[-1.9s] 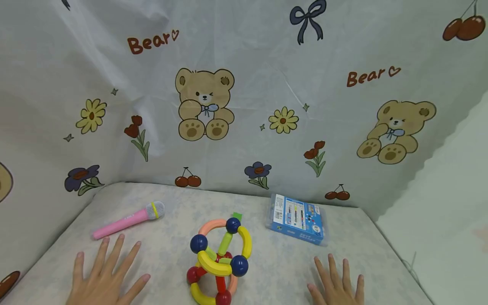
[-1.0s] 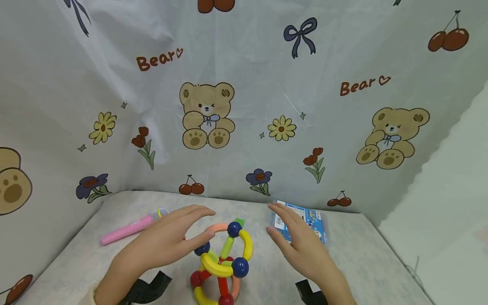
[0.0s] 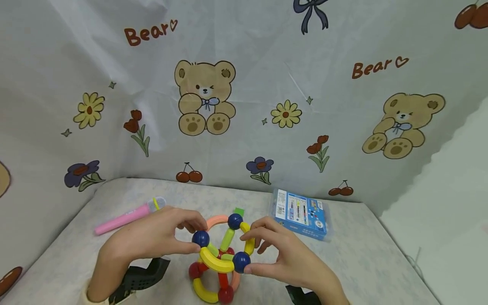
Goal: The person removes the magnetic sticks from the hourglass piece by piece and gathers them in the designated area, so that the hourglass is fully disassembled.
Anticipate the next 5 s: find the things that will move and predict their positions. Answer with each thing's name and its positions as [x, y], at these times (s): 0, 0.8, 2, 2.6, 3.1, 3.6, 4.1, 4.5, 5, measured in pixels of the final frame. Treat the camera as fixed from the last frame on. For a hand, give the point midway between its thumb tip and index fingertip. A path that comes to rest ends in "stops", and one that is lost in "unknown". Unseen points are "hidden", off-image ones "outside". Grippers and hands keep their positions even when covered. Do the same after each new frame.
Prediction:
yellow curved magnetic stick: [249, 237] [249, 237] [249, 237] [249, 237] [246, 231] [247, 234] [255, 229] stops
blue magnetic ball: [242, 262] [241, 259] [241, 257] [240, 257] [240, 251] stops
left hand: [207, 246] [217, 237] stops
right hand: [245, 255] [240, 264] [238, 266] [236, 264] [245, 232] [246, 222] [254, 219] [258, 218] [258, 217]

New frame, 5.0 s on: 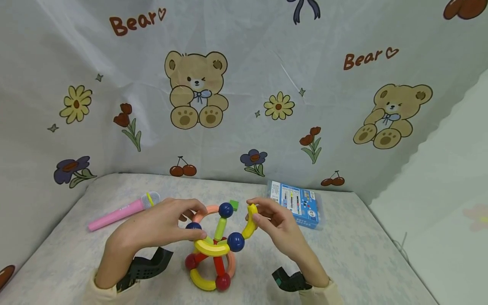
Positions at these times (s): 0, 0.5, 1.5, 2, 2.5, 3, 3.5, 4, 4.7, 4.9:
yellow curved magnetic stick: [252, 221] [250, 220] [256, 222] [266, 228] [267, 233] stops
right hand: [253, 209] [252, 207] [258, 211] [268, 220] [268, 225] [270, 228] [271, 228] [271, 222] [249, 230] [239, 241]

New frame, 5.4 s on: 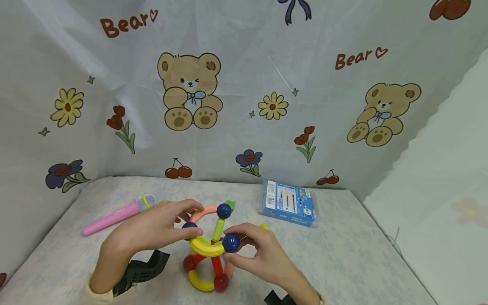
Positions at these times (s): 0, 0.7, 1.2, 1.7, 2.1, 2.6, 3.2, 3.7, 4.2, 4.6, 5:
yellow curved magnetic stick: [265, 228] [265, 228] [265, 228] [265, 228] [265, 228] [265, 228] [265, 228] [265, 228] [265, 228] [268, 240] [267, 240]
blue magnetic ball: [232, 242] [233, 246] [242, 233] [262, 208] [266, 214] [265, 216] [267, 214] [262, 214] stops
right hand: [227, 245] [230, 245] [237, 236] [264, 210] [268, 215] [269, 216] [271, 215] [268, 215] [267, 221] [266, 229] [266, 216]

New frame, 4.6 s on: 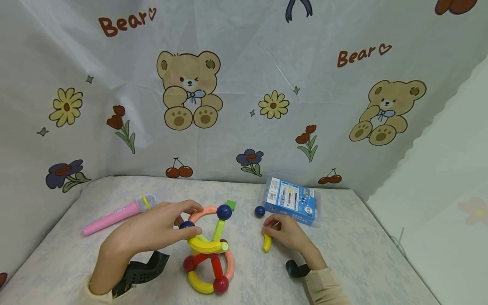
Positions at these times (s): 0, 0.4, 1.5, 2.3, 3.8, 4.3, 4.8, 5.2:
blue magnetic ball: [224, 213] [224, 213] [233, 220] [235, 222] [237, 220] [241, 220] [248, 213] [259, 205]
pink curved magnetic stick: [204, 211] [204, 211] [204, 211] [204, 211] [219, 217] stops
left hand: [205, 226] [206, 227] [212, 229] stops
right hand: [267, 229] [266, 217] [234, 222] [232, 224] [235, 223] [237, 221] [246, 215] [260, 207]

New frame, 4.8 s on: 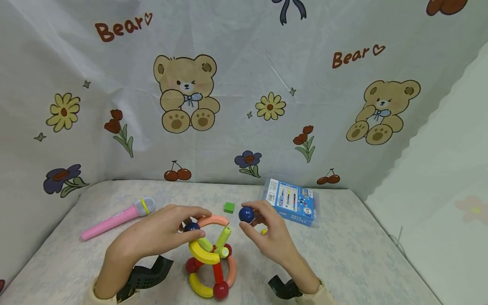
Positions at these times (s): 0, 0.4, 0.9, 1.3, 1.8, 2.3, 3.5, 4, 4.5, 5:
blue magnetic ball: [246, 214] [257, 206] [268, 208] [271, 213] stops
pink curved magnetic stick: [214, 219] [214, 220] [214, 219] [214, 219] [214, 218] [214, 219] [217, 221] [222, 221] [232, 212] [256, 214]
right hand: [244, 216] [258, 208] [270, 209] [274, 215] [275, 216] [276, 216] [227, 229] [231, 226] [242, 218] [265, 221]

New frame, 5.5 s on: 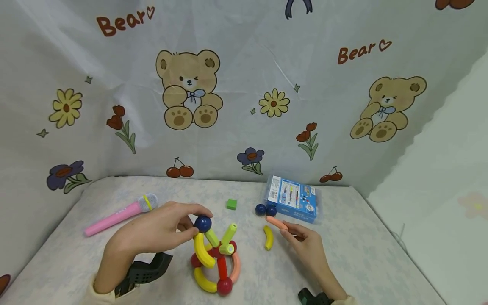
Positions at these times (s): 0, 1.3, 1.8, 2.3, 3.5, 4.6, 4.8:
pink curved magnetic stick: [277, 223] [276, 238] [275, 238] [275, 238] [275, 238] hidden hidden
yellow curved magnetic stick: [201, 252] [201, 252] [201, 252] [201, 252] [217, 241] [245, 233] [252, 237]
right hand: [285, 228] [281, 238] [280, 239] [282, 232] [213, 244] [237, 228] [244, 229]

